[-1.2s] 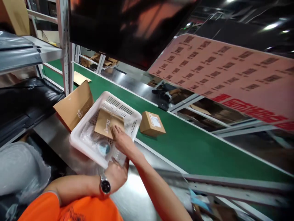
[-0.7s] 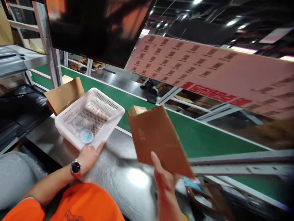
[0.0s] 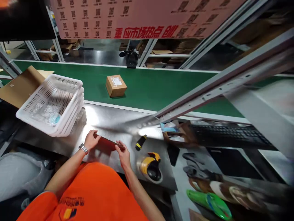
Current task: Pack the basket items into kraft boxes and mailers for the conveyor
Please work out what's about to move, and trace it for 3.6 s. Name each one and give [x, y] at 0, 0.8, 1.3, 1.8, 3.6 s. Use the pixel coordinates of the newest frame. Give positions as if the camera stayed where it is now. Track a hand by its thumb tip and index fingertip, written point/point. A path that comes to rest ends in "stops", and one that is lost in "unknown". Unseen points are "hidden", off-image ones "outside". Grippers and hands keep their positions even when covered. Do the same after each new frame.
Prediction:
small kraft box with white logo: [106, 145] [105, 145] [104, 145] [104, 149] [99, 151]
yellow tape dispenser: [151, 168] [151, 168] [151, 168] [150, 166] [106, 151]
left hand: [100, 137]/[99, 133] [101, 146]/[98, 135] [105, 147]/[99, 132] [103, 145]/[102, 136] [100, 133]/[101, 142]
right hand: [115, 146]/[116, 143] [103, 147]/[106, 141] [111, 143]/[107, 141] [135, 156]/[144, 156] [116, 151]/[114, 146]

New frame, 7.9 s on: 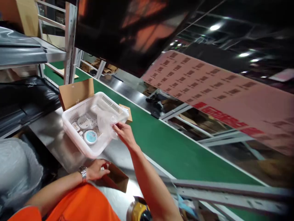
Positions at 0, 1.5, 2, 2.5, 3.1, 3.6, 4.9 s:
white jar with blue lid: [90, 137] [92, 128] [109, 148] [134, 178] [136, 189] [137, 187] [132, 183]
clear bubble wrap pouch: hidden [112, 181] [107, 174] [117, 173] [130, 173] [134, 181] [131, 176]
left hand: [110, 173]/[111, 166] [114, 181]/[118, 179] [109, 174]/[113, 172] unknown

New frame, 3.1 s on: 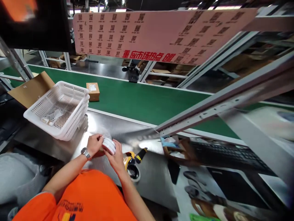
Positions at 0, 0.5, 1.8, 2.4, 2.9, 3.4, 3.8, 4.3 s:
small kraft box with white logo: [97, 152] [97, 152] [97, 152] [97, 152] [94, 147] [101, 152] [102, 150] [102, 148]
white jar with blue lid: [109, 146] [110, 145] [106, 144] [109, 153] [100, 146] stops
clear bubble wrap pouch: [103, 138] [107, 142] [104, 139] [108, 152] [99, 146] [99, 148] stops
left hand: [102, 137]/[103, 139] [106, 142]/[105, 146] [107, 148]/[107, 151] [107, 145]/[107, 147] [90, 141]/[89, 137] unknown
right hand: [106, 148]/[111, 141] [108, 150]/[112, 140] [107, 150]/[106, 147] [110, 146]/[111, 139] [102, 148]/[98, 143] [102, 150]/[98, 149] [110, 143]/[110, 140] [111, 145]/[109, 141]

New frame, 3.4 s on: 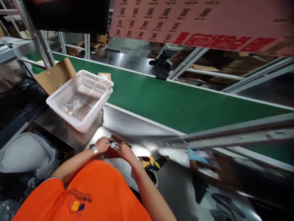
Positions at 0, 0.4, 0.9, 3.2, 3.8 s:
small white packet: [65, 109] [65, 109] hidden [116, 146] hidden
right hand: [117, 148]/[113, 146] [128, 143]/[128, 140] [129, 145]/[126, 140] [118, 146]/[121, 142] [127, 141]/[122, 145]

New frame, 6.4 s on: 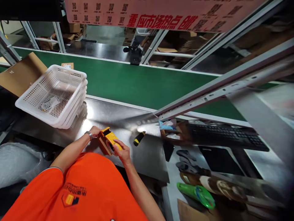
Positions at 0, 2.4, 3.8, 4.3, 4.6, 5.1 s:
small kraft box with white logo: [105, 144] [111, 142] [113, 140] stops
yellow tape dispenser: [112, 141] [141, 158] stops
white shipping label: [51, 104] [51, 104] hidden hidden [110, 175] [146, 183]
left hand: [105, 130]/[101, 133] [107, 136]/[106, 149] unknown
right hand: [111, 145]/[111, 140] [119, 145]/[123, 137] [109, 140]/[116, 134] [101, 143]/[107, 129] [117, 179]/[118, 176] [154, 206]/[142, 197]

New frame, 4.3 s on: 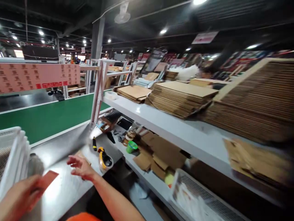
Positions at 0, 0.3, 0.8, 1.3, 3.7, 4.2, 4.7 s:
white shipping label: hidden [91, 195] [111, 170] [107, 175] [96, 176] [81, 163] [82, 164]
right hand: [69, 174]/[68, 158] [97, 190]/[97, 188] [120, 178]/[116, 183] [120, 185]/[115, 188] [96, 168]/[97, 171] [86, 165]/[87, 167] [84, 161]/[88, 158]

